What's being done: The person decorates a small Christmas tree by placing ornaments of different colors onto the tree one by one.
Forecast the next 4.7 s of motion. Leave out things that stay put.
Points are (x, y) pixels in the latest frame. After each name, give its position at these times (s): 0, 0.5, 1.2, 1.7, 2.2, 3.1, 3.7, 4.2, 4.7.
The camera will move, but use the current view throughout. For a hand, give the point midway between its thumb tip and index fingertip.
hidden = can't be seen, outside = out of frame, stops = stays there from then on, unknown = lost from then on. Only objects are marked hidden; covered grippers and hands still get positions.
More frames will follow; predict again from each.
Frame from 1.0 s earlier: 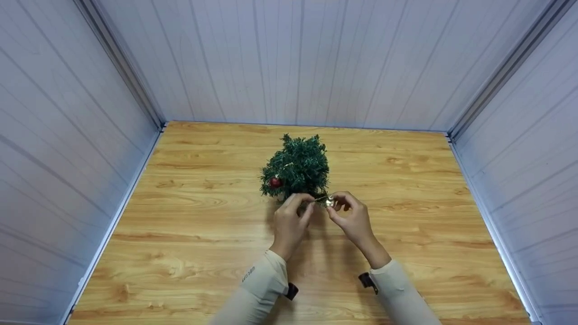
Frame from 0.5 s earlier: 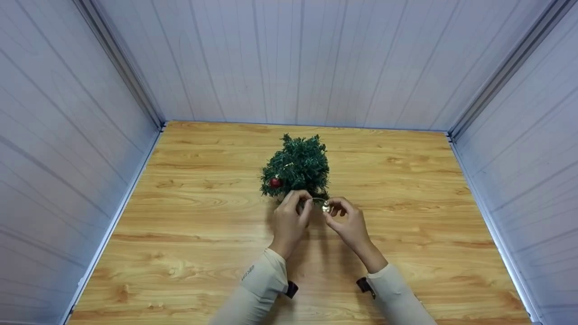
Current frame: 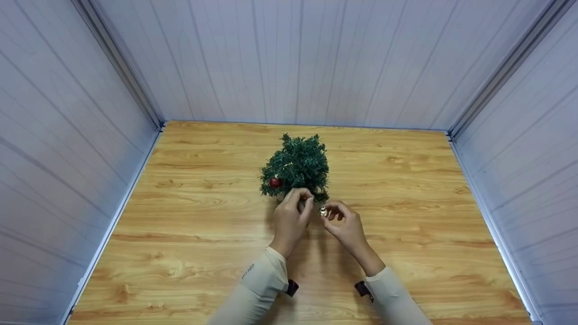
small shiny gold bell ornament: (323, 212) (322, 217) hidden hidden (321, 219) (321, 214) (321, 211) (322, 206) (322, 196)
left hand: (308, 195) (317, 201) (316, 203) (317, 204) (317, 202) (319, 199) (318, 196) (317, 191) (317, 184)
right hand: (320, 211) (316, 214) (320, 209) (318, 209) (319, 207) (319, 201) (317, 199) (319, 193) (322, 184)

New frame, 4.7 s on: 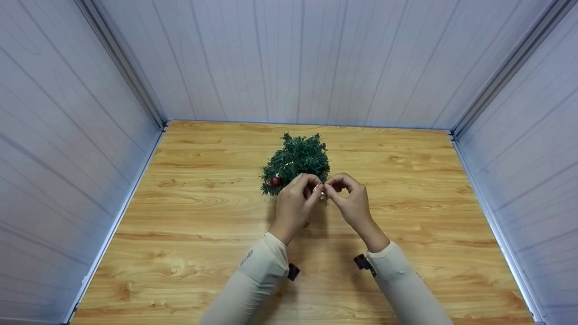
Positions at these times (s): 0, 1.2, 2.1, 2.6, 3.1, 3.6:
small shiny gold bell ornament: (322, 195) (319, 182) (317, 181) (316, 181) (320, 183) (320, 186)
left hand: (318, 183) (311, 165) (307, 161) (306, 161) (308, 165) (308, 168)
right hand: (322, 183) (317, 166) (316, 160) (315, 160) (316, 165) (315, 167)

